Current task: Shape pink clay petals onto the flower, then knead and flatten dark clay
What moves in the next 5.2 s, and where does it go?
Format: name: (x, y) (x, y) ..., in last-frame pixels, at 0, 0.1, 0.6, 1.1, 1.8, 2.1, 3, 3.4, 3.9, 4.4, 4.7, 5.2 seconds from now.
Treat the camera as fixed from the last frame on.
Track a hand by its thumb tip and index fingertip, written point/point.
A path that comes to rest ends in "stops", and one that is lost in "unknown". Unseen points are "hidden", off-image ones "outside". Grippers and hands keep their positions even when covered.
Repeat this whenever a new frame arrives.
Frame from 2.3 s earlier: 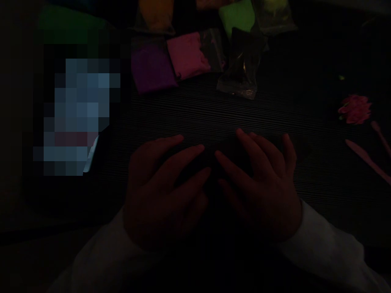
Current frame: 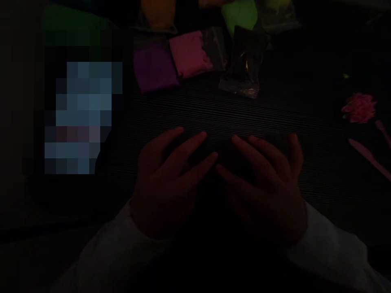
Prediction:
dark clay strip: (229, 152) (228, 152) (229, 153) (229, 153) (228, 154) (229, 154) (235, 154) (247, 151) (260, 152) (261, 152) (260, 153) (257, 151)
left hand: (195, 168)/(216, 157) (195, 167)/(217, 157) (199, 170)/(216, 157) (200, 170)/(215, 156) (200, 180)/(214, 168) (202, 184)/(215, 171) (213, 187)/(231, 166) (223, 190)/(237, 161) (238, 192)/(245, 150) (256, 183)/(261, 148) (255, 182)/(263, 147) (253, 180)/(254, 144)
right hand: (228, 187)/(218, 170) (228, 188)/(218, 170) (229, 190)/(220, 173) (226, 191)/(218, 173) (232, 194)/(226, 179) (236, 190)/(231, 175) (310, 166)/(306, 146) (321, 160)/(320, 143) (325, 155)/(325, 133) (262, 179)/(263, 143) (262, 180)/(264, 143) (262, 180)/(266, 142)

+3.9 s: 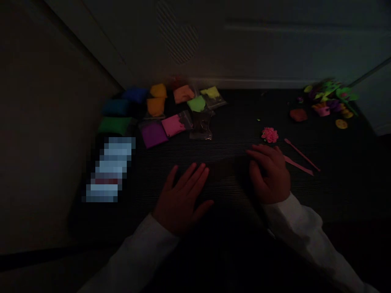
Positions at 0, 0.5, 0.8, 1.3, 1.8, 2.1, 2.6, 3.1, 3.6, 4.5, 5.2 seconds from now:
dark clay strip: (218, 170) (220, 170) (219, 171) (217, 170) (216, 169) (218, 171) (219, 168) (217, 170) (198, 169) (203, 170) (212, 174)
left hand: (211, 200)/(210, 171) (221, 191)/(220, 168) (221, 190)/(220, 167) (219, 190)/(216, 166) (220, 188)/(209, 163) (220, 188)/(207, 162) (221, 189)/(203, 162) (211, 186)/(192, 160) (144, 184)/(134, 162) (149, 184)/(139, 162) (212, 186)/(211, 165)
right hand: (251, 165)/(247, 153) (224, 187)/(220, 164) (224, 188)/(220, 164) (223, 188)/(221, 163) (225, 185)/(226, 160) (223, 185)/(228, 159) (226, 184)/(236, 156) (228, 183)/(239, 155) (166, 179)/(170, 143) (176, 172)/(182, 140) (215, 198)/(215, 167)

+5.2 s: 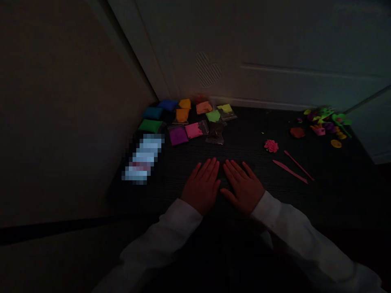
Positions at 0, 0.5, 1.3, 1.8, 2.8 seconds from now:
dark clay strip: (221, 172) (222, 171) (226, 171) (226, 167) (240, 141)
left hand: (220, 182)/(220, 165) (219, 183)/(218, 164) (216, 182)/(212, 161) (211, 175)/(204, 156) (240, 150)/(240, 145)

